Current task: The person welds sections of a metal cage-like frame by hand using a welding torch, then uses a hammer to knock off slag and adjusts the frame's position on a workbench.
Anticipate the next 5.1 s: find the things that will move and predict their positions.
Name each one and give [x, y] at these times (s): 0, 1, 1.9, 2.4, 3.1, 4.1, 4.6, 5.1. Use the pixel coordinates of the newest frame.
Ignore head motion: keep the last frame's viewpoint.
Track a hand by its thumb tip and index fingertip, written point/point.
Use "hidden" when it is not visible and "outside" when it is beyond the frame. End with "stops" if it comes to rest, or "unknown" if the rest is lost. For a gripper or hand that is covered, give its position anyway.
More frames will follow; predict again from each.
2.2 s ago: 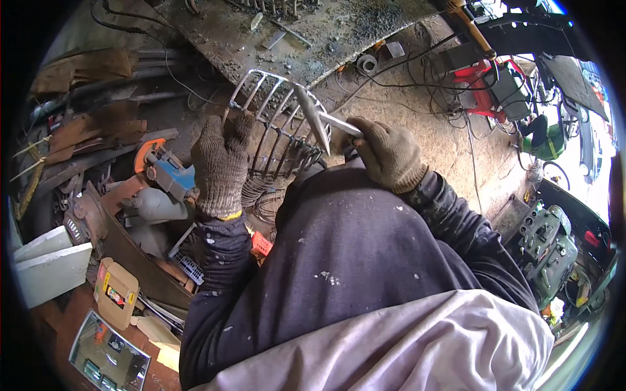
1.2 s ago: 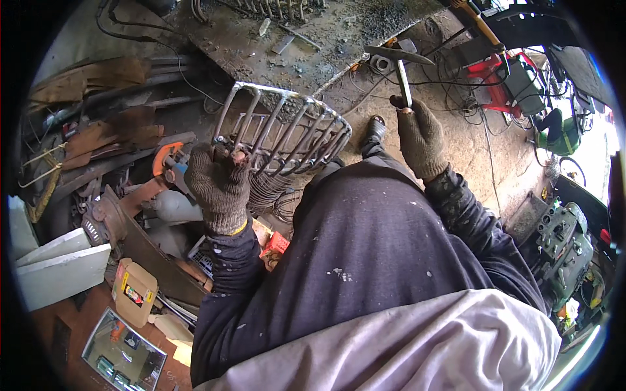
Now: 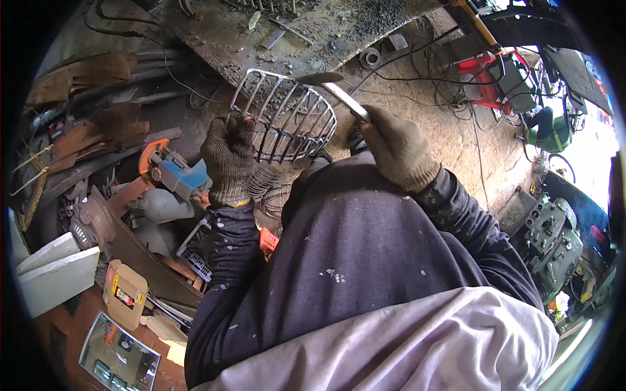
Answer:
curved metal cage frame: [285, 116] [285, 114] [269, 124] [263, 133] [266, 142] [298, 115] [337, 104] [340, 108]
T-shaped chipping hammer: [340, 95] [336, 97] [393, 5] [379, 12] [383, 20] [401, 32] stops
welding electrode holder with rod: hidden hidden hidden hidden hidden hidden [513, 6] [562, 74]
left hand: [245, 117]/[236, 125] [248, 116]/[234, 129] [237, 142]/[215, 148] [212, 156]/[194, 156] [223, 166]/[193, 156] [266, 124]/[232, 114] [315, 123]/[284, 135] [314, 122]/[282, 146]
right hand: [369, 129]/[364, 112] [357, 125]/[351, 102] [403, 31]/[403, 21] [387, 39]/[391, 24] [392, 55]/[391, 46] [502, 11]/[506, 16] [494, 6]/[498, 9] [559, 47]/[559, 44]

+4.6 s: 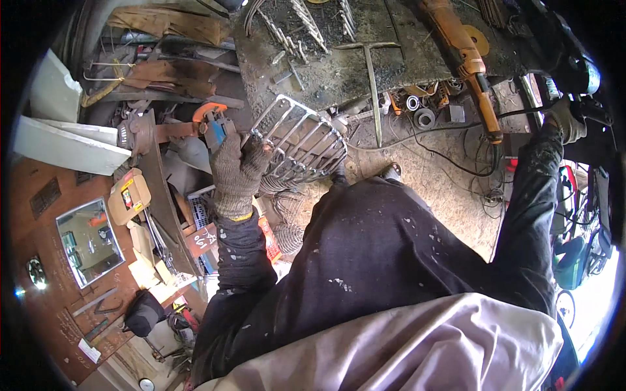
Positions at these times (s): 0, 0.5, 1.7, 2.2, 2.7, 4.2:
welding electrode holder with rod: [572, 109] [592, 202] [380, 244] [370, 242] [372, 243] [377, 231]
left hand: [269, 145]/[250, 145] [266, 144]/[246, 150] [272, 136]/[264, 127] [276, 136]/[265, 129] [276, 135]/[268, 129] [271, 131]/[267, 130]
right hand: [552, 104]/[556, 110] [601, 166]/[603, 164] [366, 234]/[382, 218] [349, 233]/[367, 217] stops

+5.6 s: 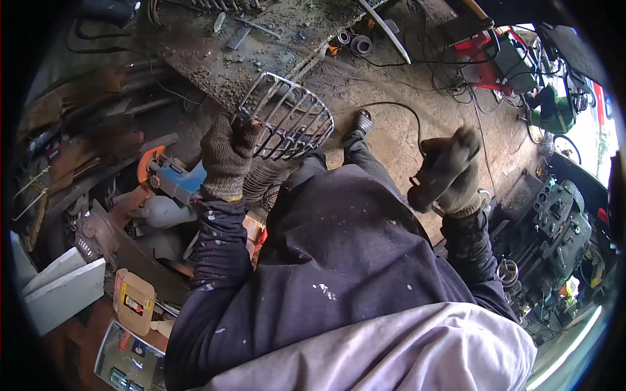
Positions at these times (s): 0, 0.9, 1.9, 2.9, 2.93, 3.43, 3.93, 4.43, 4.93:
welding electrode holder with rod: [445, 168] [434, 177] [428, 177] [437, 172] [437, 172] [427, 176] [426, 175] [432, 172] [427, 175]
left hand: [256, 119]/[236, 124] [260, 119]/[241, 125] [256, 122]/[241, 121] [260, 126]/[247, 117] [258, 125]/[247, 116] [254, 122]/[241, 119] [217, 126]/[226, 119] [241, 125]/[245, 122] [261, 119]/[243, 123]
right hand: [417, 176]/[423, 145] [413, 177]/[416, 158] [410, 182]/[414, 148] [416, 181]/[419, 156] [415, 178]/[419, 154] [412, 170]/[413, 157] [408, 182]/[413, 157] [408, 175]/[414, 154] [407, 182]/[412, 160]

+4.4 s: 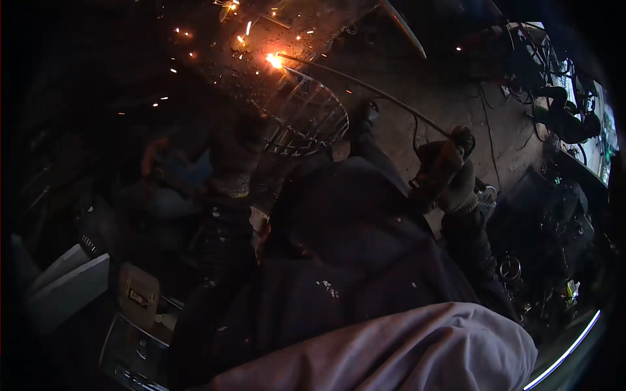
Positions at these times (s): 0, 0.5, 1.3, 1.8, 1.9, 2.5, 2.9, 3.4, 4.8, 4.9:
curved metal cage frame: [299, 112] [300, 113] [304, 124] [300, 113] [300, 113] [299, 111] [294, 111] [286, 119] [274, 115] [274, 114]
welding electrode holder with rod: [442, 168] [436, 171] [434, 169] [445, 167] [443, 167] [441, 164] [440, 166] [469, 163] [451, 166] [450, 166]
left hand: [246, 117]/[250, 114] [266, 111]/[248, 115] [267, 116]/[251, 119] [257, 117]/[252, 115] [251, 115]/[251, 114] [265, 111]/[248, 104] [247, 116]/[241, 110] [242, 128]/[227, 124] [240, 109]/[222, 113] [241, 108]/[224, 109]
right hand: [418, 171]/[424, 149] [416, 177]/[422, 155] [417, 179]/[419, 153] [427, 170]/[429, 147] [425, 171]/[428, 148] [419, 176]/[426, 151] [418, 177]/[426, 152] [437, 167]/[445, 145] [426, 175]/[436, 148] [424, 174]/[434, 147]

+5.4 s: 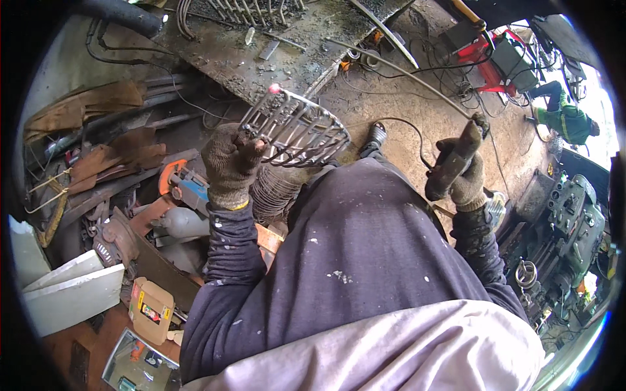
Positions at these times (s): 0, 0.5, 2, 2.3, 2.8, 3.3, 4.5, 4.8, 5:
curved metal cage frame: [295, 127] [285, 140] [292, 139] [294, 132] [306, 124] [329, 116] [315, 119] [316, 118] [320, 119]
T-shaped chipping hammer: [381, 26] [381, 26] [381, 26] [381, 26] [381, 26] [381, 26] [379, 12] [372, 57] [343, 76]
welding electrode holder with rod: [457, 158] [458, 158] [501, 143] [577, 104] hidden hidden hidden hidden hidden
left hand: [266, 139]/[245, 136] [246, 156]/[229, 140] [268, 151]/[241, 143] [264, 138]/[238, 143] [279, 119]/[251, 126] [306, 125]/[283, 143] [286, 119]/[269, 124] [294, 121]/[279, 126] [295, 122]/[281, 130]
right hand: [433, 169]/[441, 144] [435, 167]/[442, 145] [480, 146]/[489, 122] [571, 96]/[569, 87] unknown

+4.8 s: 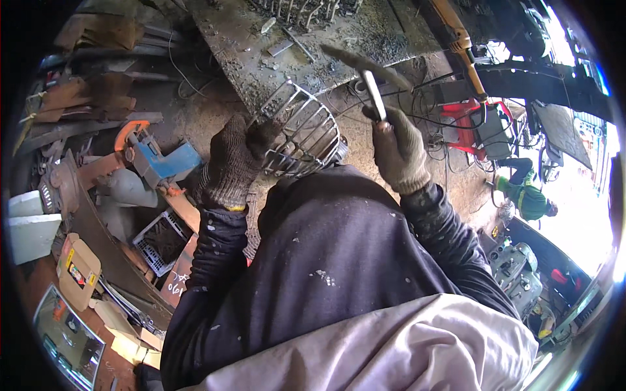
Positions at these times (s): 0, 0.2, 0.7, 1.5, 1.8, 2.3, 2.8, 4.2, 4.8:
curved metal cage frame: [295, 129] [298, 131] [303, 130] [299, 127] [299, 124] [298, 124] [299, 124] [299, 123] [277, 135]
T-shaped chipping hammer: [374, 93] [338, 100] [335, 108] [327, 104] [328, 101] [343, 104] [335, 107] [339, 112] [379, 87]
left hand: [273, 124]/[257, 125] [274, 126]/[257, 129] [275, 125]/[259, 135] [269, 124]/[258, 127] [267, 123]/[256, 124] [271, 124]/[258, 128] [269, 125]/[258, 127] [270, 125]/[258, 128] [257, 156]/[232, 149]
right hand: [377, 123]/[370, 114] [361, 132]/[357, 125] [353, 139]/[352, 125] [351, 138]/[349, 128] [357, 135]/[353, 130] [360, 136]/[355, 132] [353, 138]/[350, 131] [355, 140]/[352, 132] [381, 118]/[369, 117]

